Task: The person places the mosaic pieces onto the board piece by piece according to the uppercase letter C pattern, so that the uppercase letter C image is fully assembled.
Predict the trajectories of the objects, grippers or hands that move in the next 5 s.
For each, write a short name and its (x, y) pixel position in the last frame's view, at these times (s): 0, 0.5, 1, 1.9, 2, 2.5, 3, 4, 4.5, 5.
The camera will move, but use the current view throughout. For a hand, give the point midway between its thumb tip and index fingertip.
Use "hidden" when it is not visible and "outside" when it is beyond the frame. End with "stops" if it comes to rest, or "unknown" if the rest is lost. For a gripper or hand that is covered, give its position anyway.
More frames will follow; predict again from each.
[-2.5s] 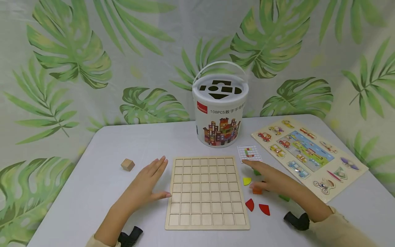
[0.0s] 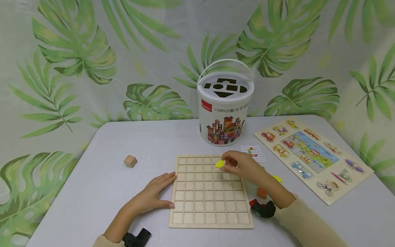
yellow quarter-circle tile: (220, 164) (199, 167) stops
red square tile: (270, 187) (270, 187) (270, 187) (270, 187) (270, 187) (270, 187) (270, 186) (218, 159) (210, 166) (207, 167)
right hand: (224, 165) (203, 167) (201, 168) (232, 160) (241, 161) (264, 181) (269, 187) (219, 159) (210, 166) (210, 166)

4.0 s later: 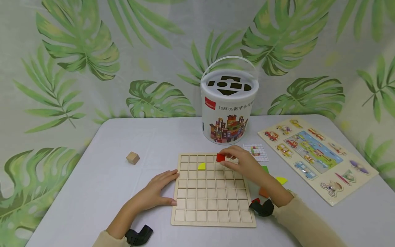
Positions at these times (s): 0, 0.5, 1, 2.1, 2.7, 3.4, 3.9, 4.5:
red square tile: (221, 158) (212, 164) stops
yellow quarter-circle tile: (281, 180) (281, 180) (281, 180) hidden (281, 181) (270, 174) (234, 161) (219, 166)
right hand: (222, 158) (213, 164) (212, 165) (262, 166) (279, 180) (268, 174) (233, 160) (218, 164)

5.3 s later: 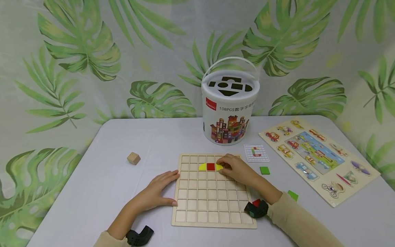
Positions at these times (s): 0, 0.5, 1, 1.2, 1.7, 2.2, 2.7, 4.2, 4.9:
green square tile: (265, 170) (265, 170) (265, 170) (265, 170) (265, 170) (245, 161) (213, 162) (202, 175) (202, 175)
right hand: (219, 166) (228, 162) (257, 165) (263, 167) (265, 170) (246, 161) (214, 163) (210, 169) (264, 172)

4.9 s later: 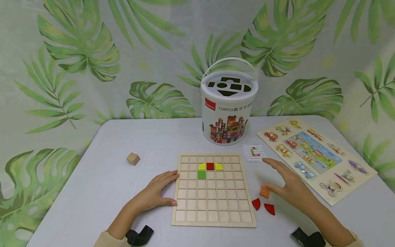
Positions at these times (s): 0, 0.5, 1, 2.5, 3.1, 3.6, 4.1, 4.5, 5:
green square tile: (290, 196) (290, 196) (291, 196) (208, 172) (207, 182) (202, 183) stops
right hand: (263, 172) (282, 188) (288, 195) (209, 172) (207, 182) (204, 183) (209, 175) (240, 180) (256, 201)

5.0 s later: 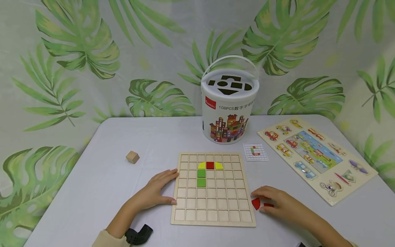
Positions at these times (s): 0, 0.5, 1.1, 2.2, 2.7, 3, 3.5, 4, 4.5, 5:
red quarter-circle tile: (256, 203) (258, 205) (240, 193) (204, 193) stops
orange square tile: (265, 191) (265, 191) (265, 191) (265, 191) (265, 191) (265, 191) (265, 191) (265, 191) (264, 191) (243, 184)
right hand: (256, 201) (257, 205) (241, 194) (206, 192) (205, 192) (207, 190) (235, 181) (259, 188) (262, 191) (242, 185)

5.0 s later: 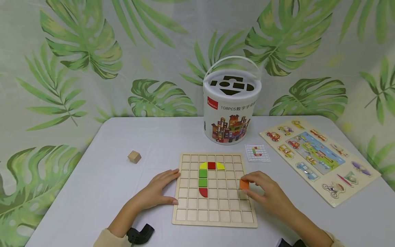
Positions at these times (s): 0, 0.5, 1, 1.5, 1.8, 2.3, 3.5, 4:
orange square tile: (244, 185) (220, 189) (216, 193) (213, 193) stops
red quarter-circle tile: (272, 209) (272, 209) (272, 209) (272, 209) (272, 209) (272, 209) (255, 199) (229, 193)
right hand: (244, 185) (220, 189) (217, 192) (214, 192) (224, 184) (257, 193) (255, 199) (229, 191)

